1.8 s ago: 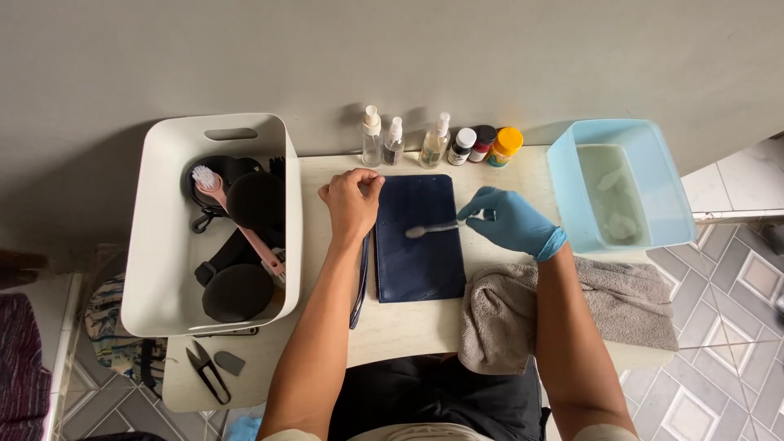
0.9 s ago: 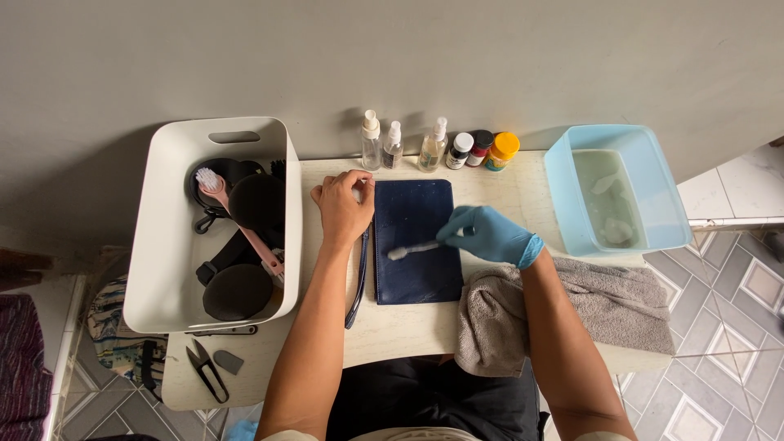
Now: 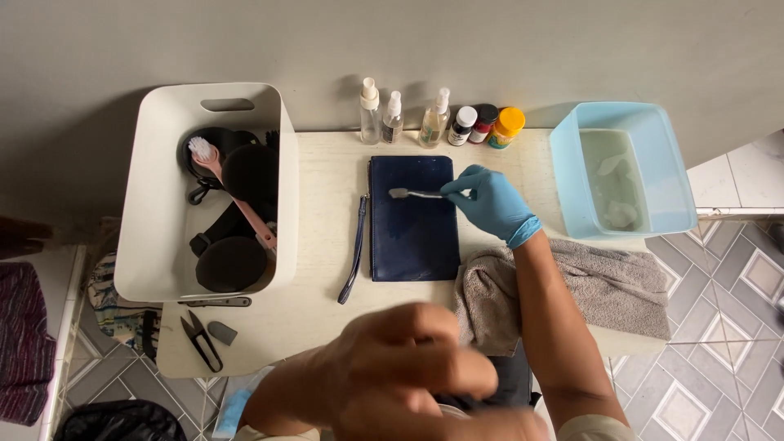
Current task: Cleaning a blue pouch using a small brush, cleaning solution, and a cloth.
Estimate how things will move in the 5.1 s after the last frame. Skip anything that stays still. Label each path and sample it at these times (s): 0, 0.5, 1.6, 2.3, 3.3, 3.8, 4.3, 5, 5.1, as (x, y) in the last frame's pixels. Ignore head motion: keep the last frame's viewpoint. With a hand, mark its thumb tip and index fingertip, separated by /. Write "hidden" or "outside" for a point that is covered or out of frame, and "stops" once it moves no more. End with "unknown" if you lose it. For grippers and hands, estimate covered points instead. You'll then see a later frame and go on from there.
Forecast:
small clear toothbrush: (428, 195) (421, 200) (413, 204) (406, 237) (404, 246) (408, 236) (411, 231) (418, 259) (413, 236)
left hand: (494, 418)/(517, 425) (473, 419)/outside (551, 351)/outside (361, 141)/(381, 143) (366, 141)/(385, 147) stops
right hand: (448, 202)/(439, 198) (443, 205)/(433, 202) (432, 211)/(422, 205) (425, 225)/(418, 219) (427, 243)/(421, 241) (428, 236)/(424, 234) (433, 230)/(429, 227) (435, 241)/(430, 238) (437, 232)/(433, 225)

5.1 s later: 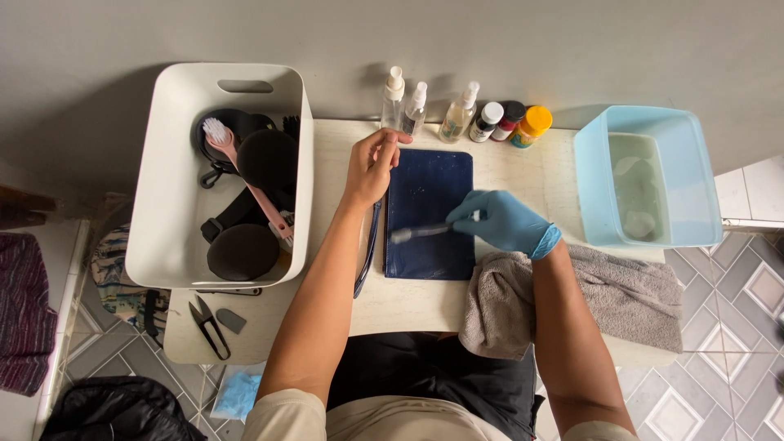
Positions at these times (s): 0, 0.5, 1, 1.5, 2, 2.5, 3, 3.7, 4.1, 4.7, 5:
small clear toothbrush: (430, 230) (532, 149) (646, 159) (626, 176) (645, 161) (620, 185) (630, 179) (487, 200) (494, 226) (501, 220) (503, 218)
right hand: (454, 228)/(450, 221) (548, 157)/(547, 154) (687, 170)/(676, 155) (650, 186)/(639, 167) (669, 184)/(662, 165) (636, 186)/(628, 174) (656, 185)/(634, 169) (508, 200)/(507, 198) (512, 218)/(515, 216) (519, 216)/(521, 211) (519, 220)/(521, 213)

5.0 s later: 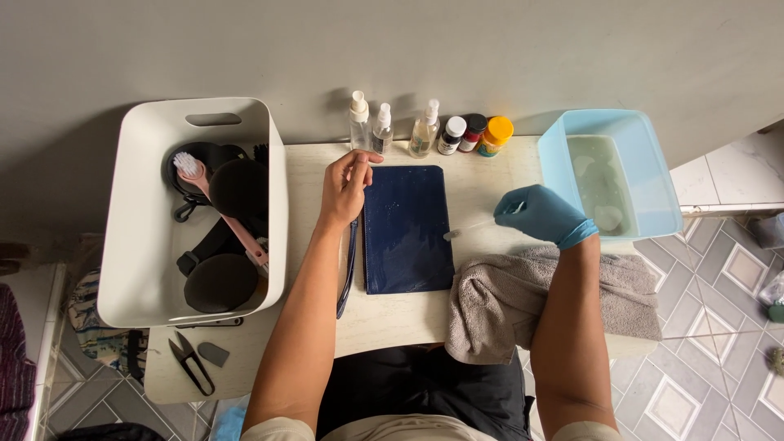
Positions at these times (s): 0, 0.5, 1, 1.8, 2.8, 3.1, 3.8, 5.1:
small clear toothbrush: (479, 224) (475, 249) (469, 259) (470, 255) (466, 221) (463, 223) (463, 255) (453, 246)
right hand: (493, 224)/(495, 218) (481, 239)/(485, 230) (472, 243)/(473, 237) (477, 235)/(476, 228) (483, 221)/(480, 215) (479, 222)/(478, 217) (473, 236)/(471, 231) (465, 228)/(466, 227)

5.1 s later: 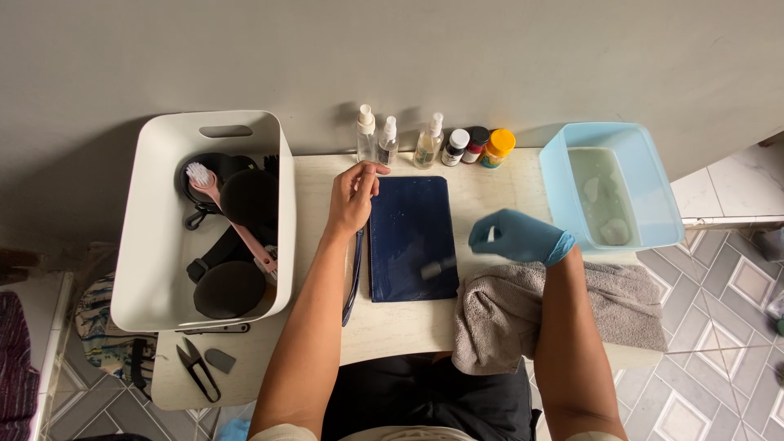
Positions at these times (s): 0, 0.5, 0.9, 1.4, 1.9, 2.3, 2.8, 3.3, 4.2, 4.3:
small clear toothbrush: (457, 258) (459, 264) (605, 148) (585, 186) (601, 143) (443, 237) (443, 272) (447, 257) (454, 268) (455, 227)
right hand: (469, 241)/(470, 240) (471, 245)/(471, 241) (621, 167)/(618, 155) (606, 194)/(597, 186) (624, 172)/(608, 160) (466, 224)/(465, 219) (455, 239)/(453, 242) (463, 239)/(462, 241) (469, 242)/(465, 242) (474, 229)/(472, 225)

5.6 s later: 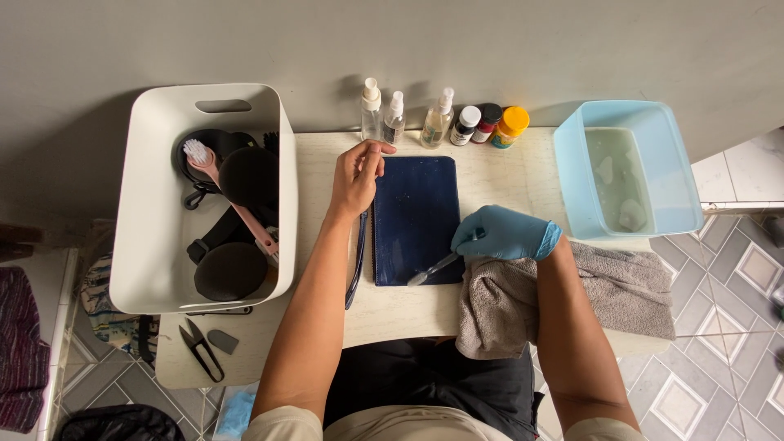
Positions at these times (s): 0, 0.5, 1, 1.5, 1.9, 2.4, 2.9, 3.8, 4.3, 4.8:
small clear toothbrush: (442, 262) (433, 246) (430, 219) (428, 263) (420, 242) (415, 256) (415, 238) (442, 185) (414, 239) (414, 221)
right hand: (454, 236)/(453, 237) (449, 235)/(447, 236) (447, 217)/(446, 215) (437, 239)/(436, 242) (438, 229)/(435, 229) (433, 244)/(431, 242) (433, 225)/(430, 221) (455, 192)/(454, 187) (433, 229)/(432, 225) (432, 216)/(430, 213)

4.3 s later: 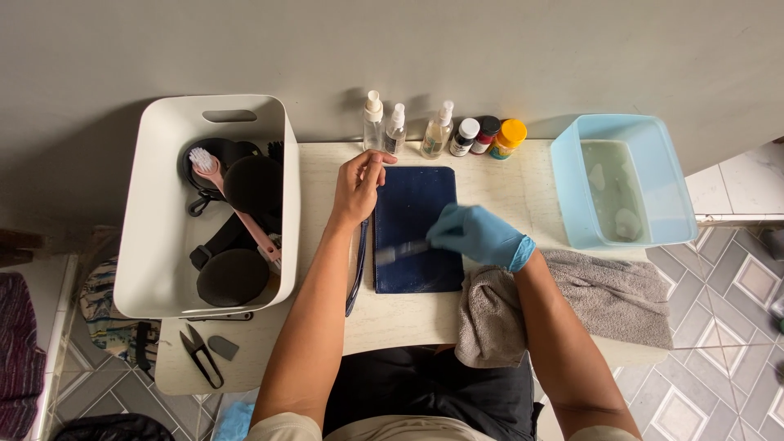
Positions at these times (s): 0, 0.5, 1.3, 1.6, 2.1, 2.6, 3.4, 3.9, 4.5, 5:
small clear toothbrush: (413, 247) (413, 229) (471, 183) (633, 132) (607, 185) (480, 175) (413, 238) (411, 264) (412, 252) (413, 223)
right hand: (432, 238)/(431, 233) (431, 225)/(429, 222) (509, 191)/(499, 178) (652, 167)/(643, 146) (622, 188)/(607, 176) (523, 184)/(512, 177) (442, 231)/(433, 228) (437, 247)/(429, 244) (437, 246)/(430, 245) (442, 222)/(433, 219)

